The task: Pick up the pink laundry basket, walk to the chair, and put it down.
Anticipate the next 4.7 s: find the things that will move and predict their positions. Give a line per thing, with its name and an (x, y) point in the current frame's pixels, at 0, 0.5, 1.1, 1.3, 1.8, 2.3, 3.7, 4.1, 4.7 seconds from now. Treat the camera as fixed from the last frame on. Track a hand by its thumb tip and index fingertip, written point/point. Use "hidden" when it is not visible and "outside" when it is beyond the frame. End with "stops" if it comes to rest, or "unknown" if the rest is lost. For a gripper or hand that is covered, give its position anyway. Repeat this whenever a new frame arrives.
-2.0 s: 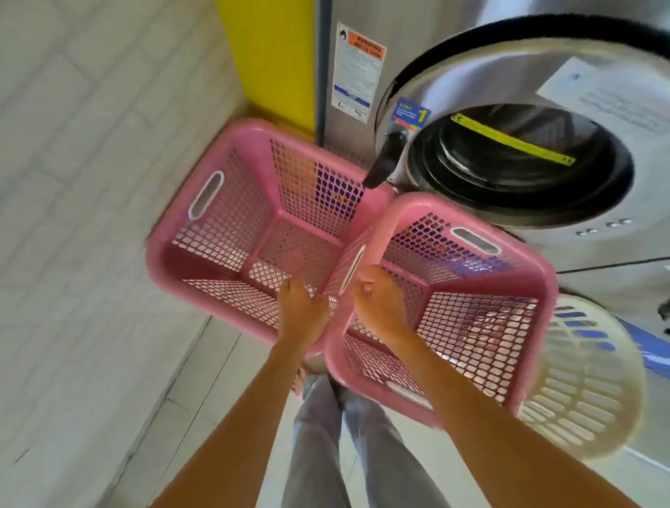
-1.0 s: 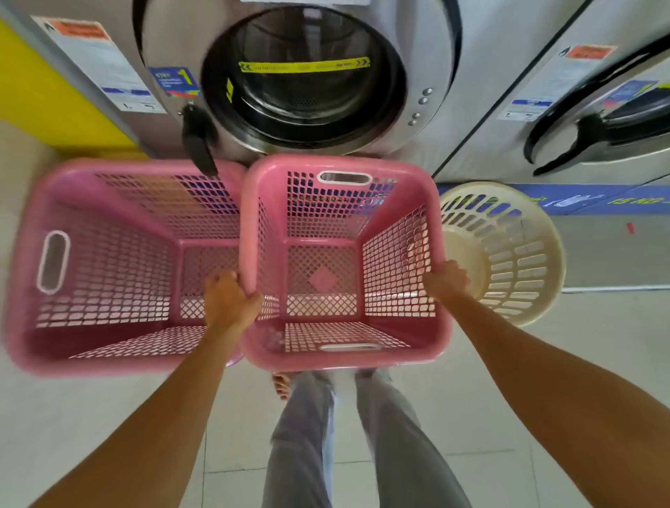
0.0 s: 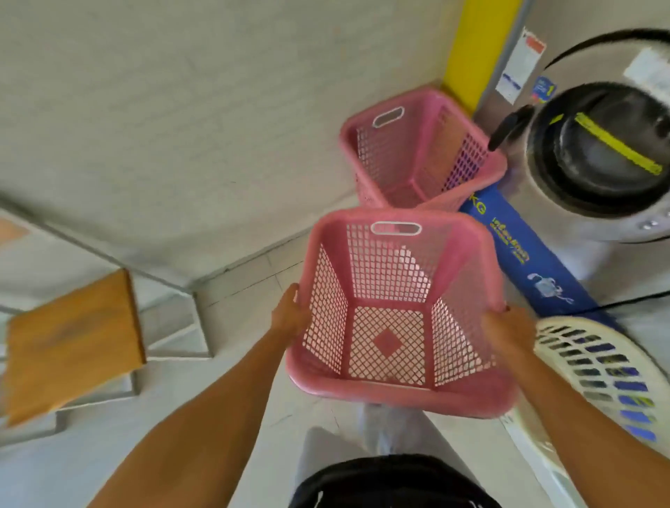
pink laundry basket: (398, 312) (197, 441) outside outside outside outside outside outside outside
left hand: (310, 317)/(300, 288) outside/(69, 492) outside outside outside outside outside outside outside
right hand: (487, 317)/(488, 322) (289, 340)/(287, 306) outside/(24, 485) outside outside outside outside outside outside

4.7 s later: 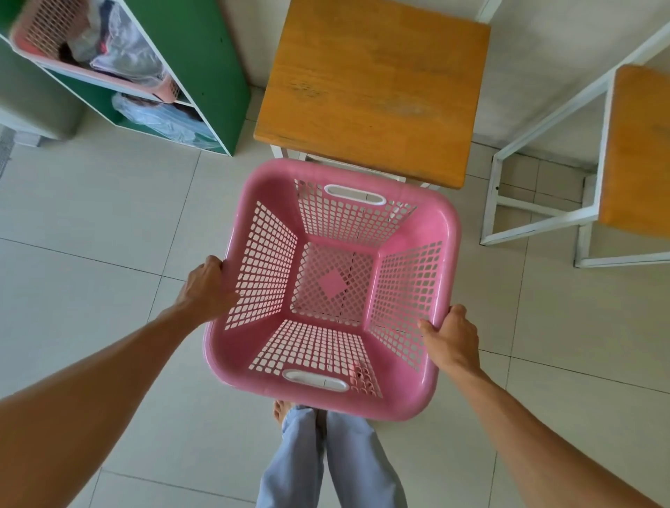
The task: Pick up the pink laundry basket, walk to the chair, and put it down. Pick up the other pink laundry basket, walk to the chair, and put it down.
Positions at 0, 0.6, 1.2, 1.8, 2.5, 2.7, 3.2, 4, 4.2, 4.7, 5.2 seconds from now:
pink laundry basket: (333, 288) (334, 282) (330, 267) stops
left hand: (235, 292)/(223, 274) (242, 296)/(237, 275) (531, 502)/(548, 422) outside outside outside outside outside outside outside outside
right hand: (425, 321)/(443, 321) (418, 317)/(441, 311) (584, 506)/(597, 451) outside outside unknown

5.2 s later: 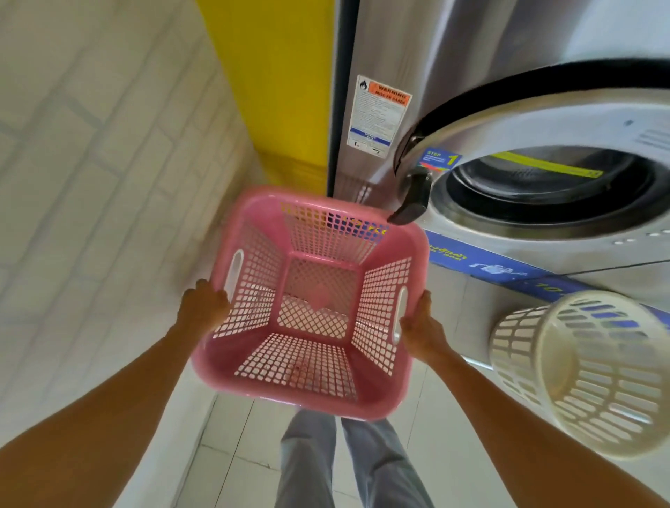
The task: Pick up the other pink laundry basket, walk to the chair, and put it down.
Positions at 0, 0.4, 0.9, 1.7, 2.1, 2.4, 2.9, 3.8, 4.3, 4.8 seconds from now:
pink laundry basket: (314, 302) (321, 329) (309, 373) outside outside outside outside outside outside outside
left hand: (219, 293)/(206, 295) (225, 337)/(208, 342) outside/(168, 506) outside outside outside outside outside outside outside
right hand: (408, 321)/(428, 292) (423, 340)/(436, 299) (382, 352)/(389, 326) outside outside outside outside outside outside outside

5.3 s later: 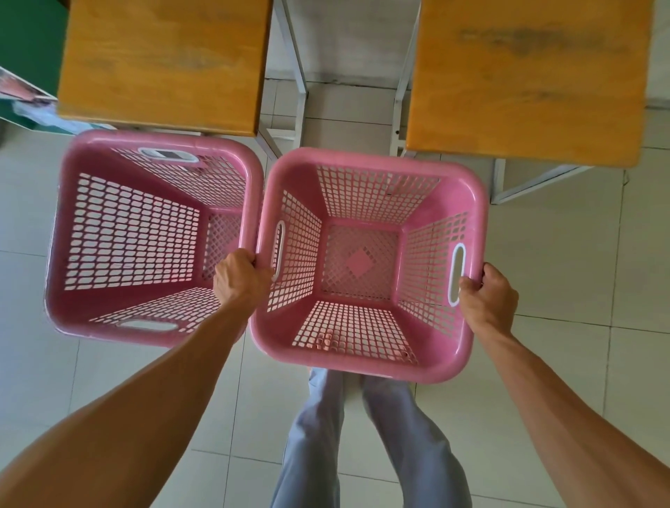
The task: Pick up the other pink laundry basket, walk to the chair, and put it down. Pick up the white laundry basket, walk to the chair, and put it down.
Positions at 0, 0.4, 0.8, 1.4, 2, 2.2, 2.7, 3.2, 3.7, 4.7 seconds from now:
left hand: (269, 267)/(263, 265) (279, 279)/(260, 267) (372, 336)/(370, 317) outside outside outside outside outside outside outside
right hand: (469, 281)/(470, 282) (462, 284)/(478, 277) (487, 338)/(506, 319) outside outside outside outside outside outside outside

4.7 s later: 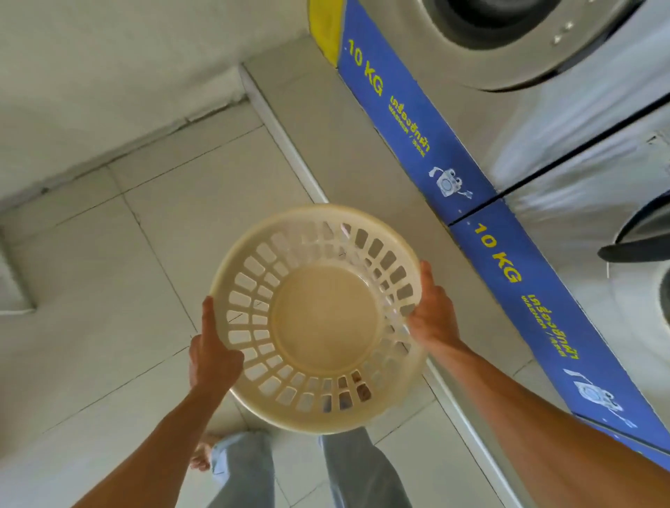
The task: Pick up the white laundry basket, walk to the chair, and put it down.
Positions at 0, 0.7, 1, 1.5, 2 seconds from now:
round white laundry basket: (320, 318) (104, 382) (35, 423) (57, 407) (64, 384)
left hand: (232, 357)/(209, 298) outside outside outside outside
right hand: (407, 309)/(424, 259) (26, 355)/outside outside outside outside

